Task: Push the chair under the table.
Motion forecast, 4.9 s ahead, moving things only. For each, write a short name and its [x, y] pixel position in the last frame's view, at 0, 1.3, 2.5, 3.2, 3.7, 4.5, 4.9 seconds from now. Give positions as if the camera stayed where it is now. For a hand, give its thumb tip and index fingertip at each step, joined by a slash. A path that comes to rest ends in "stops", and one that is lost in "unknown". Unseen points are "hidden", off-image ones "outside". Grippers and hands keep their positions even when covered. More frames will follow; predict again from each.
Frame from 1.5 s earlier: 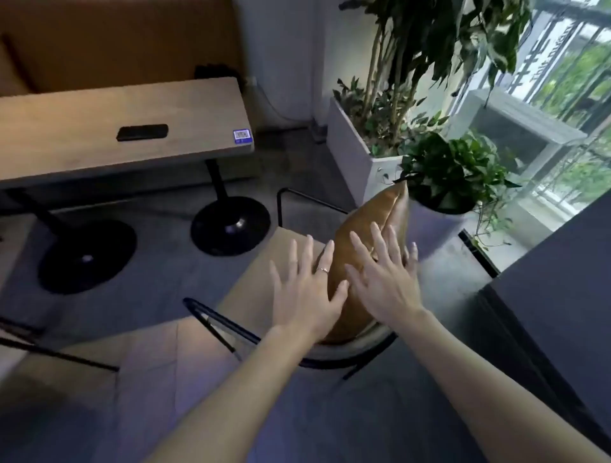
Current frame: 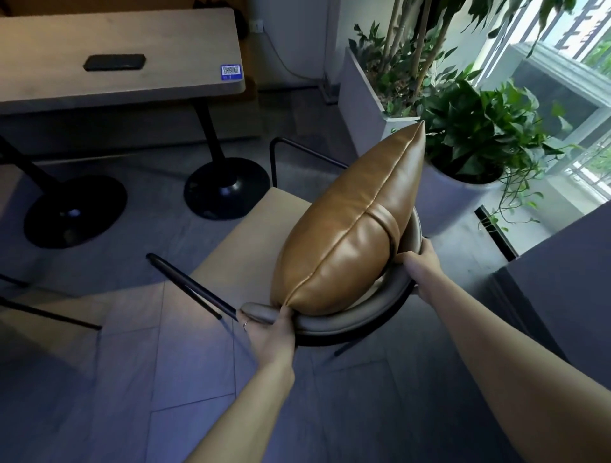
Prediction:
beige metal-frame chair with brown cushion: [310, 267] [211, 269] [193, 242] [174, 214] [165, 193] [150, 175] [159, 177]
left hand: [288, 302]/[248, 304] [135, 271]/[116, 263] [108, 261]/[106, 234] [93, 213]/[95, 190] [87, 182]/[90, 167] [211, 138]/[192, 85] [235, 145]/[219, 96]
right hand: [395, 261]/[406, 241] [262, 280]/[298, 270] [243, 253]/[273, 252] [213, 219]/[249, 222] [200, 197]/[233, 204] [189, 184]/[238, 204] [222, 174]/[256, 183]

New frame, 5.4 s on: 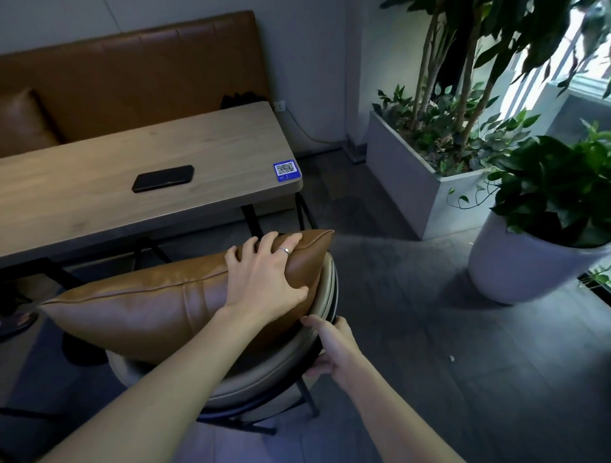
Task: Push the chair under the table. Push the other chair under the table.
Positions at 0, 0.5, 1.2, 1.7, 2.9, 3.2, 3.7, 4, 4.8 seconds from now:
beige metal-frame chair with brown cushion: [224, 339] [213, 336] [221, 336] [218, 329] [230, 329] [236, 328] stops
left hand: [309, 281]/[294, 229] [293, 280]/[280, 230] [302, 283]/[291, 237] [298, 276]/[282, 231] [297, 272]/[279, 230] [234, 251]/[221, 224] unknown
right hand: [298, 320]/[328, 313] [279, 321]/[313, 313] [292, 323]/[319, 312] [291, 311]/[316, 300] [295, 309]/[311, 295] [287, 278]/[305, 273] unknown

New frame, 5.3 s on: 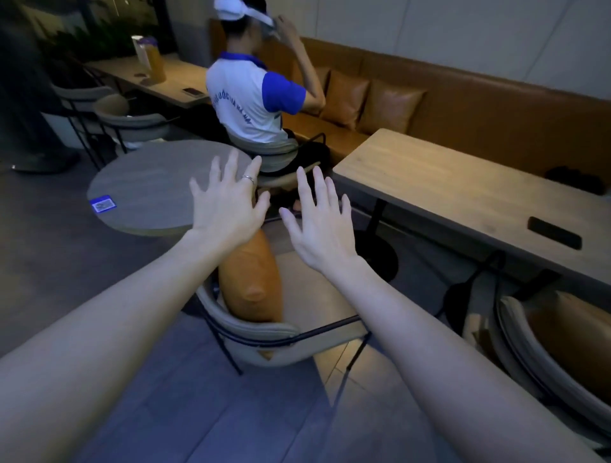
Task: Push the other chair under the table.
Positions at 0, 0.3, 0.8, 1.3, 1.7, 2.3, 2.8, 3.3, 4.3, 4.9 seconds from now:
beige metal-frame chair with tan cushion: [282, 305] [282, 305] [282, 305] [282, 305] [282, 305] [271, 303] [276, 303] [293, 302] [311, 286] [323, 282]
left hand: [265, 191]/[254, 156] [245, 205]/[238, 176] [241, 231]/[248, 212] [234, 236]/[245, 226] [212, 247]/[218, 221] [214, 250]/[222, 223] [219, 244]/[235, 222] [239, 246]/[245, 227] [263, 231]/[263, 213] [278, 230]/[276, 214]
right hand: [285, 207]/[303, 168] [250, 216]/[266, 190] [218, 267]/[242, 237] [218, 265]/[242, 244] [220, 303]/[246, 274] [226, 304]/[253, 337] [238, 305]/[268, 328] [267, 307]/[299, 325] [290, 280]/[323, 305] [305, 280]/[334, 295]

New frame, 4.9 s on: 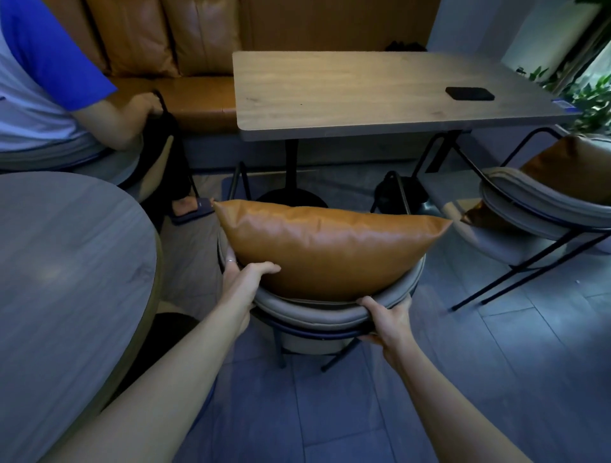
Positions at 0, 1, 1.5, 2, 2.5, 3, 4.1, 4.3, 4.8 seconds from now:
beige metal-frame chair with tan cushion: [323, 277] [327, 240] [333, 238] [341, 239] [351, 240] [353, 246] [356, 238] stops
left hand: [277, 264]/[238, 240] [296, 220]/[258, 206] [296, 218]/[251, 209] [306, 213]/[266, 205] [310, 217]/[272, 208] [315, 224]/[275, 215] [316, 222]/[277, 211] [316, 217]/[279, 209] [306, 215]/[276, 208]
right hand: [358, 300]/[394, 287] [364, 243]/[398, 241] [302, 271]/[315, 262] [312, 272]/[323, 263] [334, 283]/[327, 264] [347, 289]/[324, 274] [339, 278]/[310, 261] [339, 279]/[311, 258] [336, 275]/[307, 256]

